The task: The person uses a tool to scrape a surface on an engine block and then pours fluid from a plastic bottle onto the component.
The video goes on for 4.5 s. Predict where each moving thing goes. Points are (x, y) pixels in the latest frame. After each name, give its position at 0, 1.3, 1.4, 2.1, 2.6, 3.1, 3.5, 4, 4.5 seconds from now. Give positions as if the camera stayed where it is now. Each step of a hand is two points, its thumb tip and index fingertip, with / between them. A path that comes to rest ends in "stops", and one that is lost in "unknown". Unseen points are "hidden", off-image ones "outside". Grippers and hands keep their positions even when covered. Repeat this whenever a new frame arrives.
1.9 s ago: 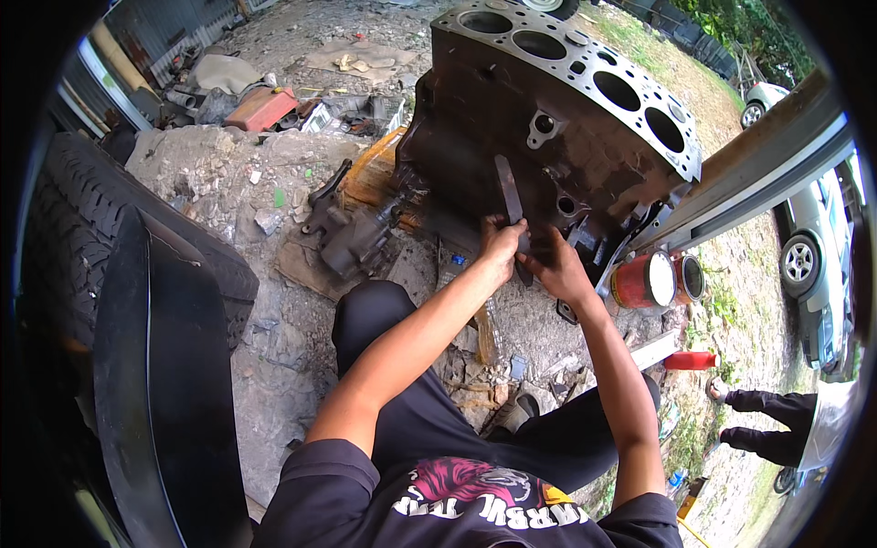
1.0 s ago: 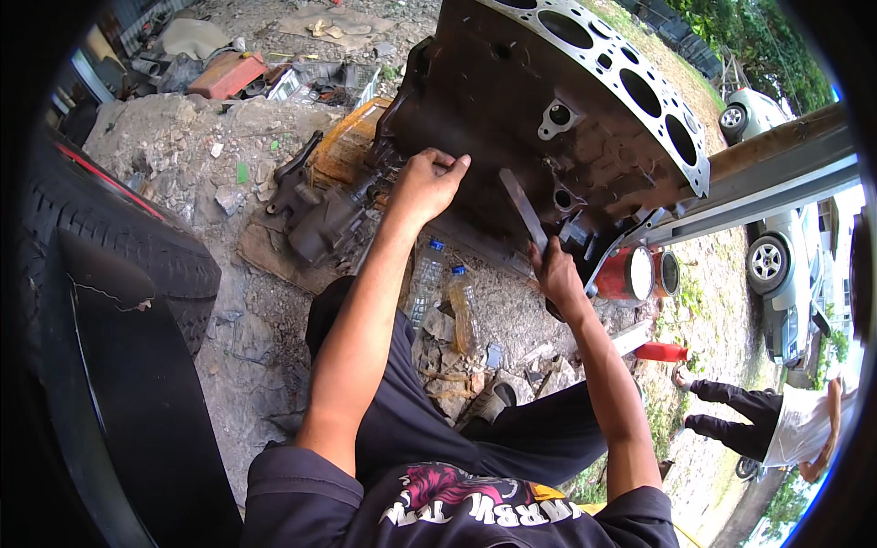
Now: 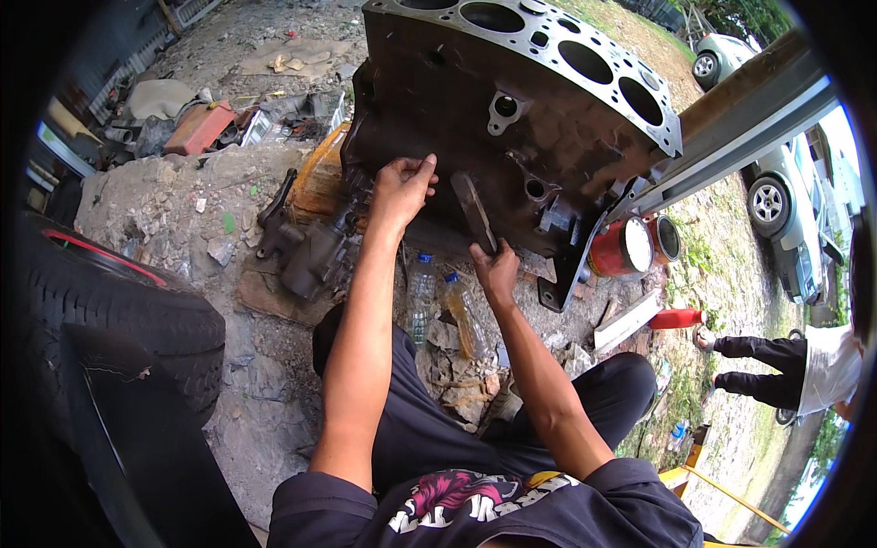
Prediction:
flat metal file: (474, 214) (514, 251) (515, 266) (535, 254) (508, 276) (495, 272) (480, 265) stops
thin dark scraping tool: (403, 263) (403, 263) (403, 263) (403, 263) (403, 263) (403, 263) (403, 263) (403, 263) (390, 236)
left hand: (435, 156)/(430, 171) (457, 165)/(448, 178) (460, 170)/(450, 184) (477, 173)/(466, 185) (464, 181)/(452, 191) (461, 203)/(439, 207) (423, 192)/(405, 197) (379, 158)/(377, 165) (376, 154)/(375, 161)
right hand: (473, 247)/(491, 243) (495, 271)/(507, 269) (502, 280)/(512, 277) (501, 257)/(501, 269) (471, 291)/(465, 307) (486, 302)/(499, 301) (488, 292)/(498, 279) (400, 262)/(408, 262) (390, 237)/(398, 230)

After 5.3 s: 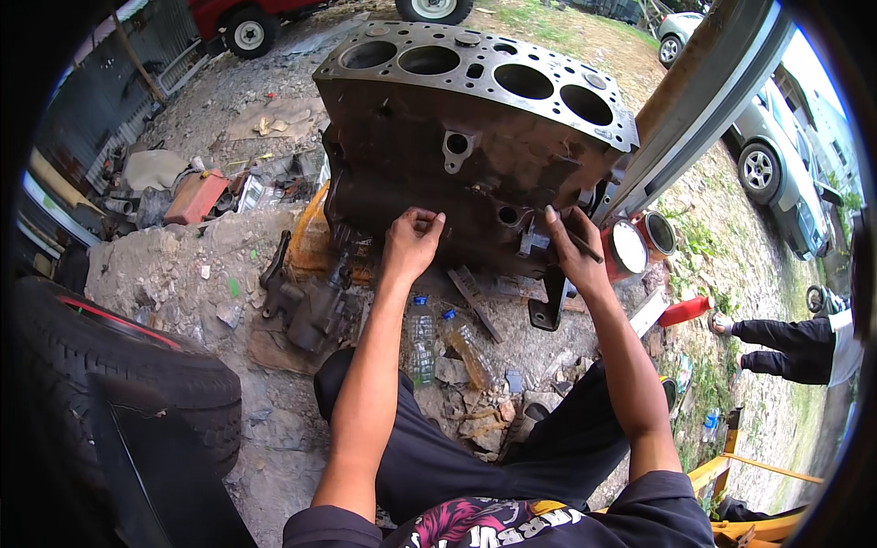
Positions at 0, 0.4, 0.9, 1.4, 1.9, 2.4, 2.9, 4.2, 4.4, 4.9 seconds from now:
thin dark scraping tool: (578, 242) (547, 220) (569, 229) (566, 230) (570, 230) (585, 230) (563, 231) (557, 255) (548, 261) (559, 253)
right hand: (551, 212)/(551, 226) (527, 221)/(529, 215) (546, 223)/(545, 218) (543, 222)/(539, 214) (542, 218)/(538, 213) (557, 217)/(553, 214) (538, 222)/(536, 216) (533, 250)/(536, 228) (528, 259)/(528, 236) (535, 249)/(537, 226)

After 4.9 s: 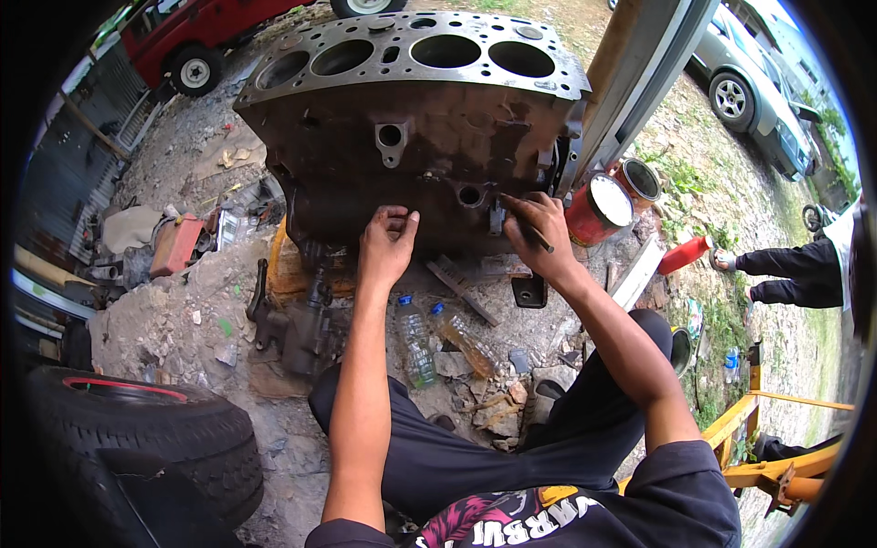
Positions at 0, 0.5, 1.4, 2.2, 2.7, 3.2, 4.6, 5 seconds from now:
thin dark scraping tool: (528, 226) (532, 220) (504, 215) (496, 236) (485, 256) (480, 258) (475, 248) (486, 253)
right hand: (505, 225)/(502, 200) (512, 217)/(511, 190) (483, 214)/(477, 193) (477, 236)/(468, 210) (469, 248)/(465, 216) stops

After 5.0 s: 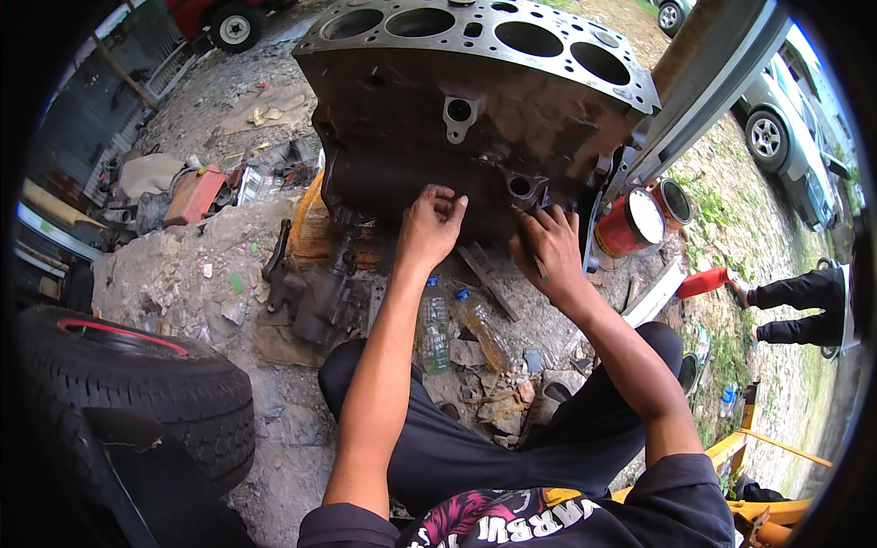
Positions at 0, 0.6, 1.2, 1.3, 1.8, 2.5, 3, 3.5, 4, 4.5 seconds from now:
thin dark scraping tool: (529, 247) (534, 241) (521, 246) (518, 239) (528, 245) (518, 229) (525, 248) (521, 237) (561, 220) (574, 217)
right hand: (516, 240)/(518, 206) (522, 235)/(523, 204) (511, 237)/(514, 205) (510, 235)/(513, 202) (517, 236)/(519, 204) (510, 226)/(514, 198) (512, 240)/(515, 209) (515, 233)/(517, 201) (539, 207)/(539, 191) (546, 203)/(546, 190)

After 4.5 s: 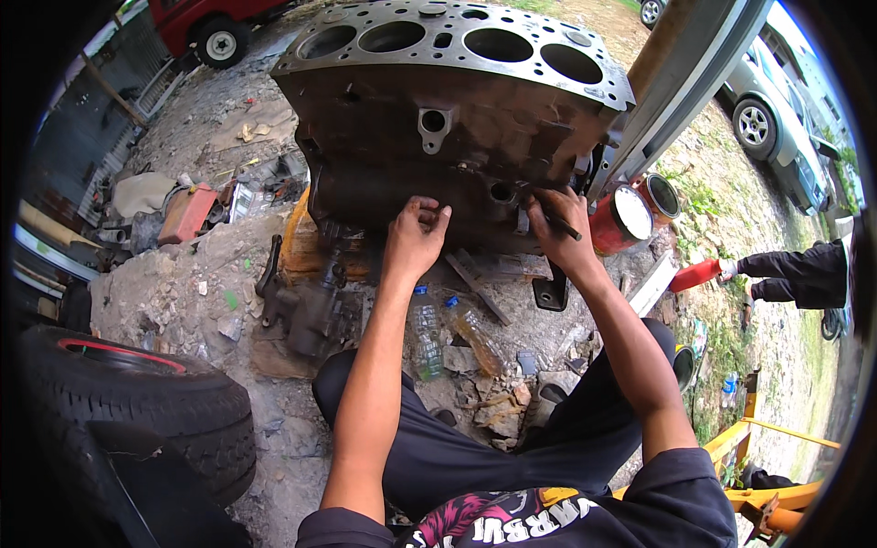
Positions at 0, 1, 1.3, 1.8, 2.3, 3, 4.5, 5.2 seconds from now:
thin dark scraping tool: (556, 219) (569, 224) (568, 238) (550, 257) (550, 247) (553, 233) (578, 220) (557, 232)
left hand: (448, 210)/(435, 208) (455, 208)/(440, 208) (460, 206)/(446, 205) (461, 210)/(448, 208) (464, 209)/(450, 206) (466, 209)/(452, 206) (457, 209)/(443, 206) (470, 208)/(454, 207)
right hand: (527, 207)/(527, 193) (544, 210)/(541, 195) (544, 225)/(542, 210) (535, 236)/(532, 219) (535, 231)/(534, 207) (538, 218)/(538, 194) (552, 202)/(549, 194) (534, 222)/(533, 206)

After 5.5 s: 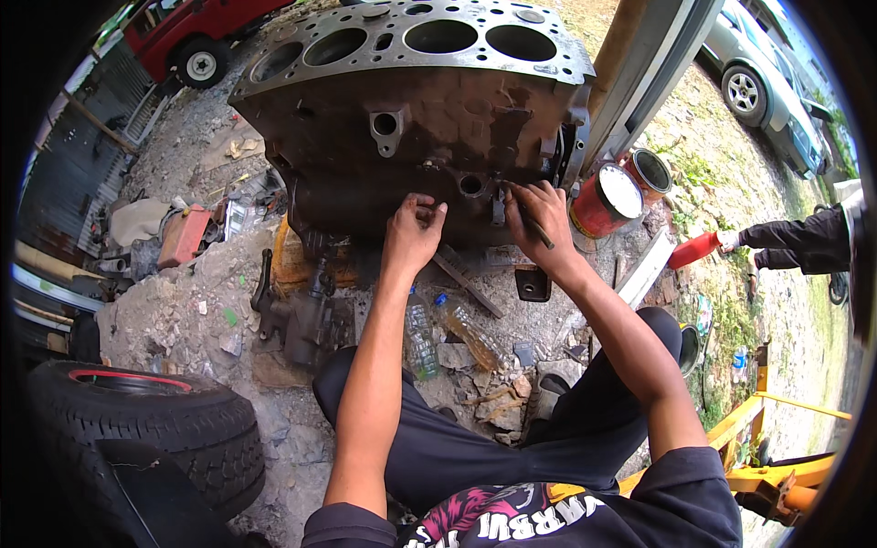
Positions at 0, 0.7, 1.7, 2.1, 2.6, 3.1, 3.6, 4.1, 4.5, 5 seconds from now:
thin dark scraping tool: (530, 221) (523, 238) (509, 212) (512, 212) (508, 215) (500, 213) (552, 211) (546, 228) (539, 222) (532, 227)
left hand: (443, 206)/(429, 206) (444, 207)/(430, 205) (433, 207)/(420, 206) (422, 214)/(409, 212) (424, 210)/(411, 208) (430, 210)/(417, 209) (436, 207)/(423, 206) (439, 206)/(425, 204) (443, 206)/(428, 205) (447, 206)/(432, 205)
right hand: (507, 210)/(506, 190) (506, 217)/(503, 196) (489, 200)/(485, 186) (488, 200)/(484, 184) (482, 204)/(478, 186) (485, 204)/(478, 184) (519, 199)/(517, 185) (513, 203)/(514, 195) (513, 202)/(514, 189) (510, 211)/(510, 196)

